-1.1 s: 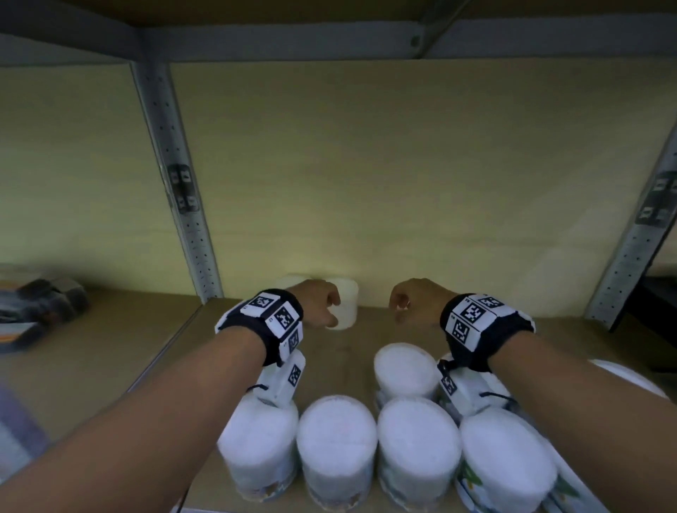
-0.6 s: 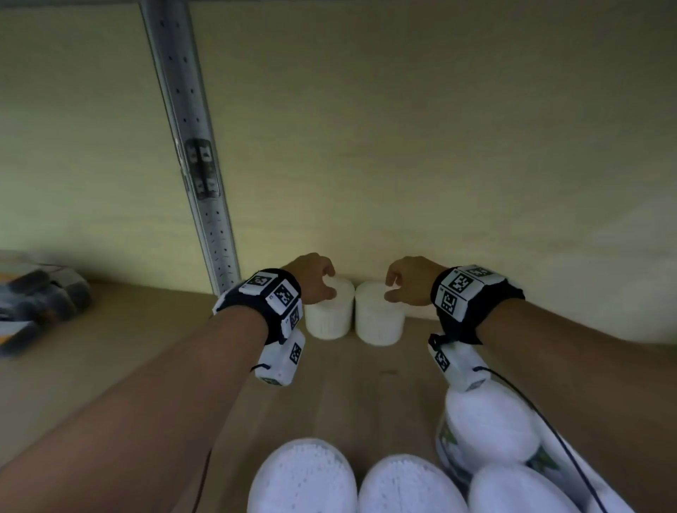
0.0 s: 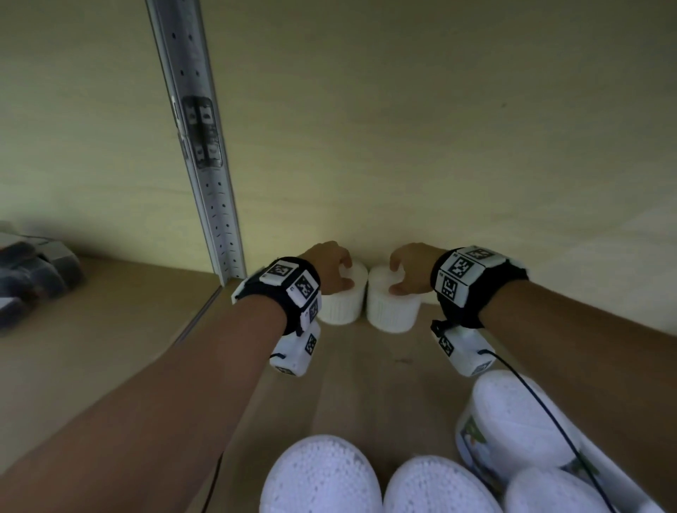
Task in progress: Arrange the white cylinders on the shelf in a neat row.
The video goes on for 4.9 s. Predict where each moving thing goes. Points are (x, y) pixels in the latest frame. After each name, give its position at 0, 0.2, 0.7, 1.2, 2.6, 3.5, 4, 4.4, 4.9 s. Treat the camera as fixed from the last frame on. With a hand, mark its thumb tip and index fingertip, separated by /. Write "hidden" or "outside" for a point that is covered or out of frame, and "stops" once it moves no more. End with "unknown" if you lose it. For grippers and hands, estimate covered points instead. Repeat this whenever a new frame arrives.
left hand: (353, 279)/(347, 259) (354, 278)/(346, 255) (353, 279)/(346, 258) (353, 281)/(348, 259) (353, 282)/(349, 260) (330, 277)/(361, 271) (357, 278)/(344, 260) (338, 279)/(355, 259) (357, 279)/(343, 261)
right hand: (386, 284)/(396, 266) (389, 284)/(392, 261) (386, 279)/(392, 260) (403, 283)/(385, 262) (390, 290)/(391, 262) (399, 302)/(388, 270) (401, 299)/(390, 270) (397, 303)/(390, 273) (395, 302)/(395, 276)

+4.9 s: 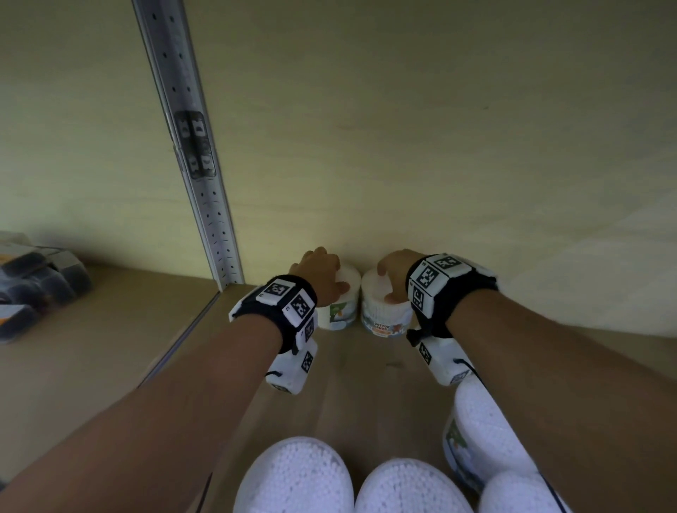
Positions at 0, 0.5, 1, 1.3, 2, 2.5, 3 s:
white cylindrical tub with colourful label: (336, 301) (337, 301) (337, 301) (337, 300) (338, 302) (331, 353) (328, 406)
white cylindrical tub with colourful label: (386, 305) (385, 305) (384, 305) (386, 305) (386, 307) (390, 358) (395, 392)
left hand: (348, 283)/(336, 265) (347, 279)/(341, 260) (340, 284)/(341, 267) (348, 277)/(339, 260) (346, 287)/(344, 266) (343, 340)/(342, 307) (339, 403)/(341, 358)
right hand: (388, 306)/(389, 280) (387, 308)/(387, 281) (384, 303)/(386, 276) (384, 301)/(383, 277) (387, 296)/(385, 271) (393, 344)/(386, 311) (397, 410)/(383, 354)

